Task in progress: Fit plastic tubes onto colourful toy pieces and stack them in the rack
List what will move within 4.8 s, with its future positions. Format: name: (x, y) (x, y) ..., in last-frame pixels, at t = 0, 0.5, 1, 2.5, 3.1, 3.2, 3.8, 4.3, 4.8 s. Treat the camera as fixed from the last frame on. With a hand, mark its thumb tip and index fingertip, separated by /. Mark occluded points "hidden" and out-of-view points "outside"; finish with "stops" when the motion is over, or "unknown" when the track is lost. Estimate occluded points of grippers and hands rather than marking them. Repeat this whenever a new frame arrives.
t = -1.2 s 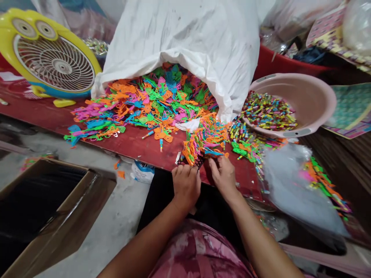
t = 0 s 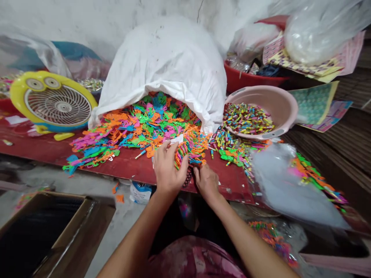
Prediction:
orange and green toy pieces: hidden hidden hidden (201, 178) (195, 184) (201, 188) (196, 171) (198, 166) (196, 170)
left hand: (186, 159)/(181, 147) (201, 164)/(192, 146) (202, 158)/(198, 153) (204, 187)/(200, 182) (201, 189)/(198, 184) (203, 190)/(200, 185) (205, 178)/(202, 165) (205, 167)/(204, 163) (205, 171)/(202, 169)
right hand: (196, 168)/(197, 167) (197, 167)/(196, 167) (198, 166)/(196, 164) (202, 186)/(201, 185) (202, 189)/(201, 186) (204, 190)/(204, 191) (196, 173)/(196, 177) (204, 176)/(201, 172) (199, 181)/(198, 185)

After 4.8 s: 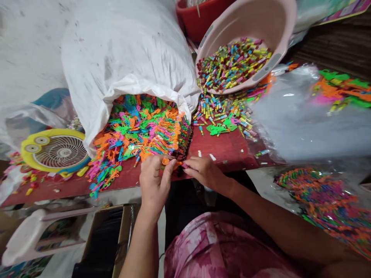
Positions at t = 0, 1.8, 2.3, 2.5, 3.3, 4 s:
orange and green toy pieces: (173, 162) (170, 169) (171, 172) (169, 172) (179, 166) (179, 174)
left hand: (173, 162)/(172, 161) (179, 188)/(176, 179) (180, 183)/(177, 178) (178, 183)/(174, 178) (185, 186)/(187, 181) (185, 180)/(186, 180)
right hand: (185, 169)/(185, 173) (179, 183)/(179, 182) (180, 183)/(179, 182) (185, 179)/(178, 171) (179, 173)/(185, 179) (181, 180)/(187, 183)

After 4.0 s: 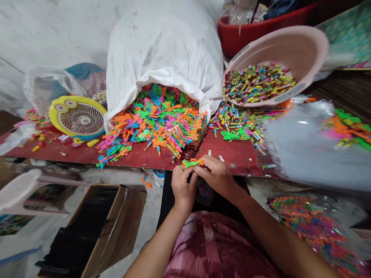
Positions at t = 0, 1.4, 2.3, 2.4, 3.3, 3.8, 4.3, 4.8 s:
black rack of stacked toy pieces: (189, 137) (197, 133) (195, 131) (197, 129) (179, 132) stops
left hand: (196, 170)/(196, 170) (193, 151)/(192, 154) (191, 151)/(191, 156) (192, 151)/(192, 155) (185, 156)/(188, 149) (174, 134)/(167, 123) (173, 136)/(168, 125) (175, 137)/(171, 125)
right hand: (195, 167)/(199, 172) (213, 155)/(208, 152) (206, 154)/(203, 152) (201, 152)/(198, 149) (190, 145)/(193, 151) (188, 146)/(193, 151) (191, 146)/(196, 152) (187, 145)/(190, 151)

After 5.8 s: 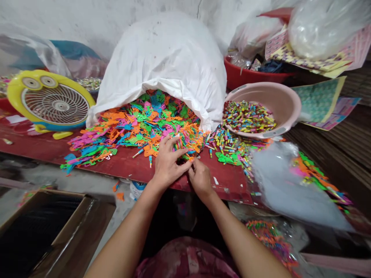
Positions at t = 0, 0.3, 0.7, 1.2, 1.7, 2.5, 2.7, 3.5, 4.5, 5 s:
black rack of stacked toy pieces: (188, 147) (190, 148) (190, 149) (192, 150) (192, 152) (196, 155) stops
left hand: (190, 160)/(190, 151) (191, 159)/(190, 150) (167, 155)/(165, 143) (174, 160)/(174, 154) (176, 160)/(176, 156) (184, 168)/(185, 158) (185, 168)/(185, 157) (199, 178)/(184, 157) (187, 172)/(188, 162) (186, 171)/(187, 162)
right hand: (190, 165)/(187, 167) (189, 166)/(188, 167) (188, 167)/(190, 164) (197, 163)/(198, 163) (200, 164)/(199, 166) (204, 165)/(204, 166) (207, 166)/(205, 164) (209, 165)/(207, 167) (206, 166)/(206, 171) (205, 165)/(204, 170)

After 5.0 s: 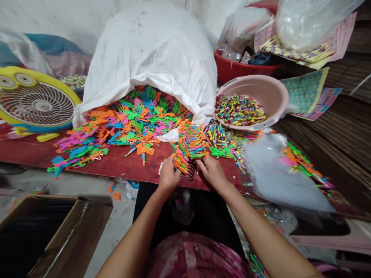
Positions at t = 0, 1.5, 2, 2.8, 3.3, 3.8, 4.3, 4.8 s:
green and pink toy pieces: (227, 152) (227, 152) (228, 151) (224, 162) (228, 191) (218, 179) (212, 165) (206, 165)
left hand: (180, 166)/(181, 158) (176, 168)/(175, 169) (181, 171)/(178, 171) (178, 180)/(177, 172) (209, 184)/(218, 173) (213, 191)/(217, 192) (195, 186)/(197, 178) (193, 187)/(195, 180)
right hand: (198, 160)/(197, 164) (214, 163)/(211, 158) (227, 159)/(223, 160) (229, 157)/(221, 156) (231, 178)/(224, 175) (220, 190)/(220, 196) (204, 170)/(200, 167) (199, 171)/(196, 171)

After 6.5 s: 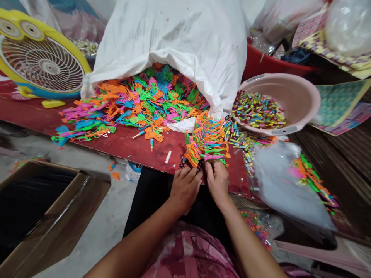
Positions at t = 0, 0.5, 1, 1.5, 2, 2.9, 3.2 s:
black rack of stacked toy pieces: (206, 142) (203, 142) (202, 143) (213, 138) stops
left hand: (199, 179)/(203, 174) (199, 180)/(201, 175) (201, 181)/(206, 176) (217, 155)/(212, 150) (215, 151)/(209, 147) (216, 152)/(211, 147) (218, 152)/(214, 144)
right hand: (208, 163)/(206, 166) (205, 162)/(203, 166) (204, 161)/(203, 166) (209, 166)/(205, 162) (214, 169)/(208, 170) (211, 168)/(205, 166) (212, 162)/(210, 158)

